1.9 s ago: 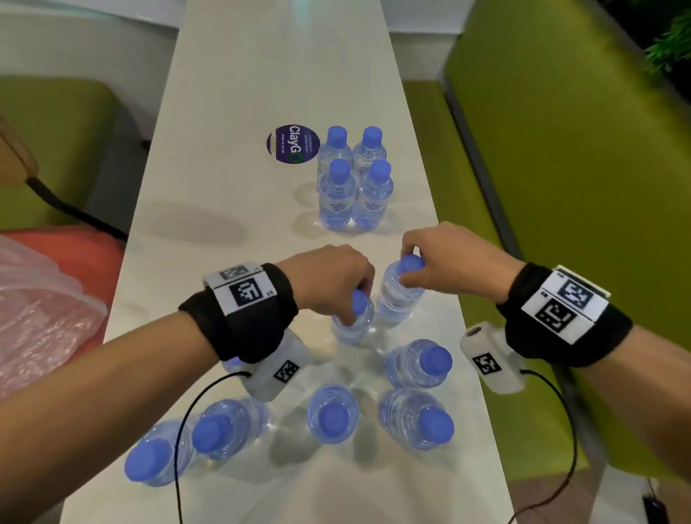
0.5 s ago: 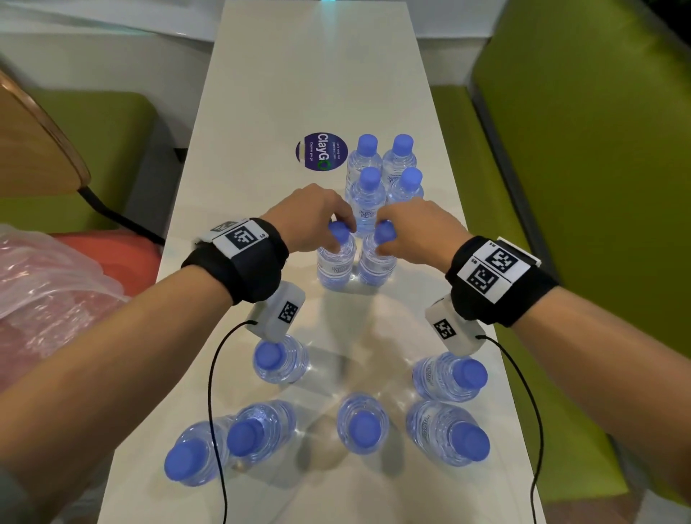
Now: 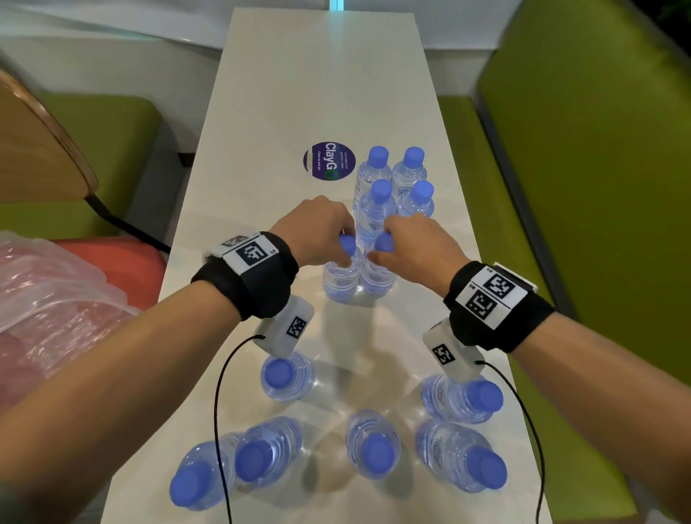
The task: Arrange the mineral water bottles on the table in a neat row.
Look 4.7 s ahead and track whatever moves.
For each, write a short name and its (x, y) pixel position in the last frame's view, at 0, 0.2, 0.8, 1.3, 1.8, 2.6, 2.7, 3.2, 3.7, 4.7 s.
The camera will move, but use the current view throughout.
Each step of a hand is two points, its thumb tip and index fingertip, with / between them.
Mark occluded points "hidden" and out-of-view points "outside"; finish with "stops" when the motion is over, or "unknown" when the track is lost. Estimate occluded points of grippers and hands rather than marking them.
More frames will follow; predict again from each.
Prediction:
clear water bottle with blue cap: (341, 271) (320, 256) (296, 188) (300, 192) (308, 197) (308, 197) (303, 190) (307, 186) stops
clear water bottle with blue cap: (378, 269) (360, 257) (331, 188) (334, 183) (337, 184) (336, 182) (336, 182) (338, 188) (331, 189) (331, 189)
clear water bottle with blue cap: (373, 444) (373, 444) (373, 444) (373, 444) (373, 444) (373, 444) (373, 444) (373, 444) (373, 444) (368, 406)
left hand: (348, 259)/(350, 242) (327, 241)/(328, 227) (304, 177)/(303, 158) (321, 168)/(317, 145) (343, 175)/(344, 153) (335, 187)/(325, 146) (319, 187)/(310, 158) (317, 184)/(310, 161) (305, 189)/(301, 163) (277, 373)/(295, 358)
right hand: (371, 249)/(394, 245) (352, 231)/(374, 232) (325, 161)/(341, 160) (337, 139)/(353, 135) (372, 168)/(376, 159) (355, 167)/(365, 148) (337, 173)/(342, 146) (338, 168)/(338, 158) (311, 184)/(316, 170) (361, 433)/(367, 402)

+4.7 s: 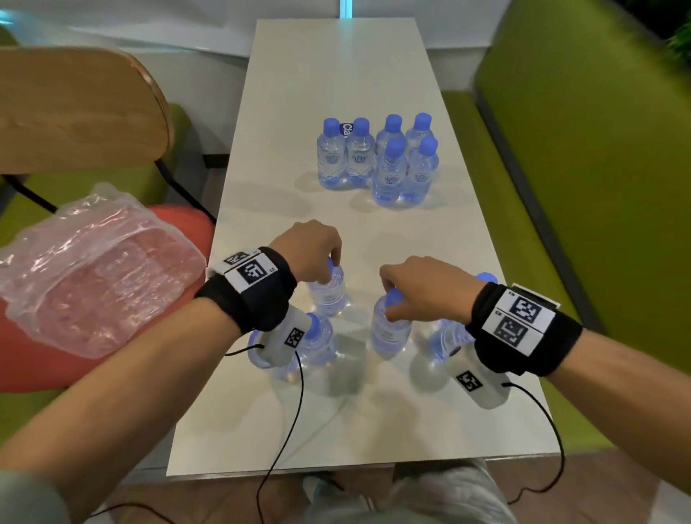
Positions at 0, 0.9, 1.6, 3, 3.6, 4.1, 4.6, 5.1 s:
clear water bottle with blue cap: (327, 290) (332, 202) (328, 201) (330, 177) stops
clear water bottle with blue cap: (390, 323) (364, 211) (366, 209) (358, 178) (360, 171) stops
clear water bottle with blue cap: (267, 351) (267, 351) (267, 351) (267, 351) (267, 351) (279, 352) (287, 329) (314, 240)
clear water bottle with blue cap: (314, 338) (314, 338) (314, 338) (314, 338) (314, 338) (317, 336) (327, 316) (353, 230)
left hand: (321, 273)/(334, 265) (331, 180)/(338, 172) (337, 186)/(331, 169) (338, 157)/(330, 141) (311, 207)/(304, 210) (292, 345)/(281, 317) (286, 312)/(285, 302) (323, 219)/(321, 211)
right hand: (389, 308)/(393, 290) (363, 188)/(366, 175) (358, 186)/(365, 175) (354, 154)/(362, 143) (309, 237)/(312, 217) (300, 344)/(303, 313) (321, 301)/(321, 286) (348, 210)/(359, 201)

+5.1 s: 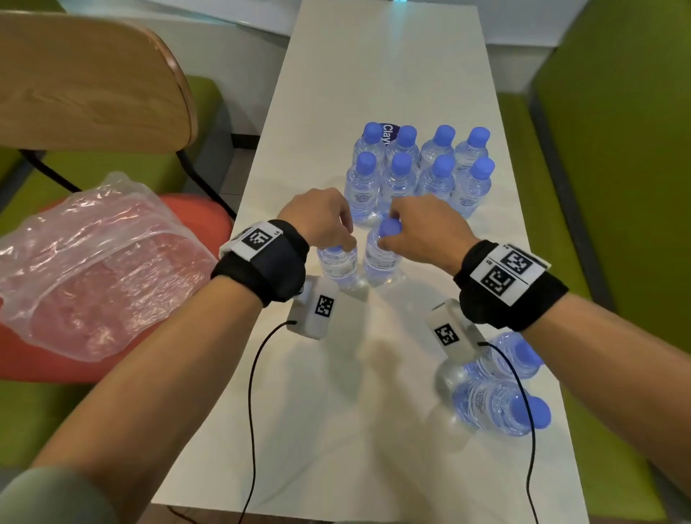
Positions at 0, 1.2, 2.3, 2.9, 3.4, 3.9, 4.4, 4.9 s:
clear water bottle with blue cap: (338, 257) (347, 244) (306, 224) (315, 187) (328, 188) (329, 186) stops
clear water bottle with blue cap: (382, 252) (385, 242) (338, 198) (332, 154) (339, 148) (339, 146) (335, 140) (335, 140)
left hand: (352, 245)/(351, 236) (356, 231)/(352, 213) (302, 202)/(302, 188) (311, 167)/(311, 156) (330, 164)/(329, 152) (331, 164)/(330, 151) (353, 187)/(351, 170) (545, 433)/(533, 389)
right hand: (383, 237)/(396, 227) (379, 223)/(406, 213) (333, 178)/(344, 170) (330, 134)/(338, 126) (338, 132)/(342, 129) (334, 135)/(339, 131) (382, 119)/(388, 112) (505, 319)/(521, 313)

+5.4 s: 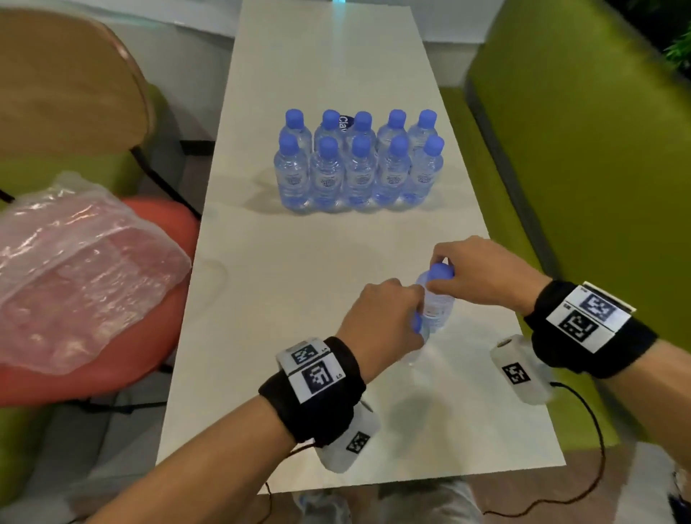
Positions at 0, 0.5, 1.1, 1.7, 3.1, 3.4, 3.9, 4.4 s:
clear water bottle with blue cap: (435, 298) (305, 252) (296, 250) (290, 255) (247, 149) (251, 152) (252, 149) (237, 137)
clear water bottle with blue cap: (417, 331) (255, 277) (251, 268) (253, 271) (265, 275) (264, 275) (262, 274) (254, 277)
left hand: (415, 323)/(414, 311) (252, 260)/(250, 245) (259, 253)/(249, 236) (256, 260)/(246, 238) (242, 258)/(241, 243) (244, 257)/(243, 241) (242, 259)/(243, 243) (250, 279)/(230, 249)
right hand: (430, 282)/(435, 271) (303, 234)/(305, 224) (286, 231)/(289, 218) (283, 244)/(289, 226) (243, 129)/(252, 120) (251, 130)/(262, 122) (247, 129)/(260, 118) (217, 256)/(218, 235)

